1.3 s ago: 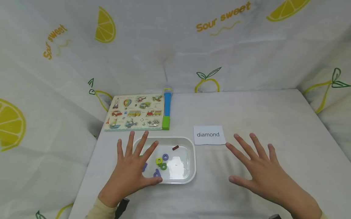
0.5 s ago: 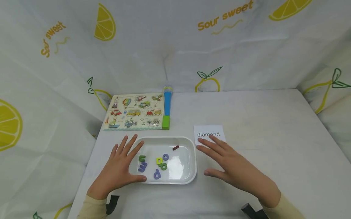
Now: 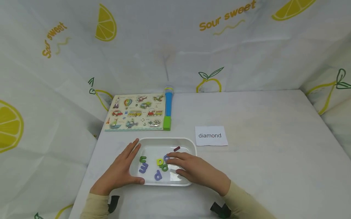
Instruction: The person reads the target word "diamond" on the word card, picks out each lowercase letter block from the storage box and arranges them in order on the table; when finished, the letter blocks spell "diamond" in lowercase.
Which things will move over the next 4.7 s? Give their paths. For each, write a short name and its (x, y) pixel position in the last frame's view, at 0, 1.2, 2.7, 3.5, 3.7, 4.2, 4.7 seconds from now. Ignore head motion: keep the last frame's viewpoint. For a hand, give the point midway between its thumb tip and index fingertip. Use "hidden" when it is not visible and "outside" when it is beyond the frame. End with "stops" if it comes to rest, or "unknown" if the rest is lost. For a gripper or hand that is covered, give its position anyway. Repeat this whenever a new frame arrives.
green letter d: (164, 167) hidden (205, 149) (200, 155) (200, 156) (200, 155) hidden
right hand: (176, 170) (165, 173) (209, 149) (203, 156) (203, 156) (204, 153) (189, 150)

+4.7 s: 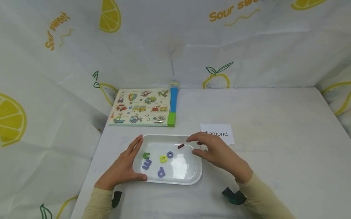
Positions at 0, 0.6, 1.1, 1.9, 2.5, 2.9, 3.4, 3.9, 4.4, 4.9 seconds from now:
dark red letter i: (181, 146) hidden hidden (187, 141) (211, 150) (210, 152) stops
right hand: (194, 150) (178, 153) (178, 151) (187, 144) (215, 149) (214, 150) (212, 152) (211, 150) (187, 157) (164, 165)

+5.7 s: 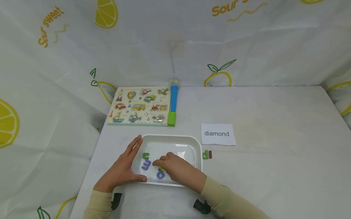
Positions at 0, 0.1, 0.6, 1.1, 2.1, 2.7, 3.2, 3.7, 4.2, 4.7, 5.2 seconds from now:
yellow letter a: (162, 168) (162, 169) (166, 171) (206, 154) (219, 155) (215, 154) stops
right hand: (163, 169) (164, 170) (165, 171) (208, 154) (224, 155) (219, 154) (198, 155) (158, 173) (152, 176) (153, 171) (150, 171)

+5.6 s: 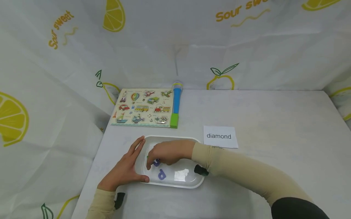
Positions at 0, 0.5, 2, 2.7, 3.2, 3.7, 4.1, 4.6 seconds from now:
purple letter m: (157, 162) (192, 140) (227, 155) stops
right hand: (158, 168) (191, 146) (230, 157) (223, 157) (227, 156) (203, 156) (178, 160) (172, 159)

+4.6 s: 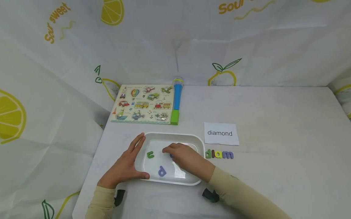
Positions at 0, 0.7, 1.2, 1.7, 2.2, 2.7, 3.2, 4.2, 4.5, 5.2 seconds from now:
purple letter o: (172, 155) (205, 149) (244, 154) (238, 156) stops
green letter n: (150, 155) (150, 155) (150, 155) (150, 155) (150, 155) (150, 155) (150, 155) hidden hidden (226, 140)
right hand: (172, 157) (208, 153) (247, 156) (241, 156) (235, 152) (186, 154) (155, 168) (152, 162) (156, 163) (228, 141)

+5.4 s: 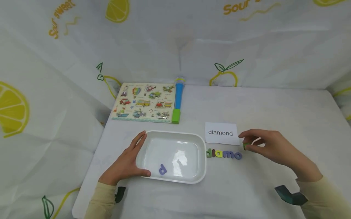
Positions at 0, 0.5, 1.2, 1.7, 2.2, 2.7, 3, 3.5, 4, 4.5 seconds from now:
green letter n: (246, 147) (246, 154) stops
purple letter d: (162, 170) (162, 170) (162, 170) (162, 170) (162, 170) (162, 170) (163, 170) (163, 172) (212, 156) (256, 159)
right hand: (247, 145) (249, 152) (249, 155) (234, 153) (179, 165) (164, 170) (163, 171) (162, 173) (215, 154) (260, 155)

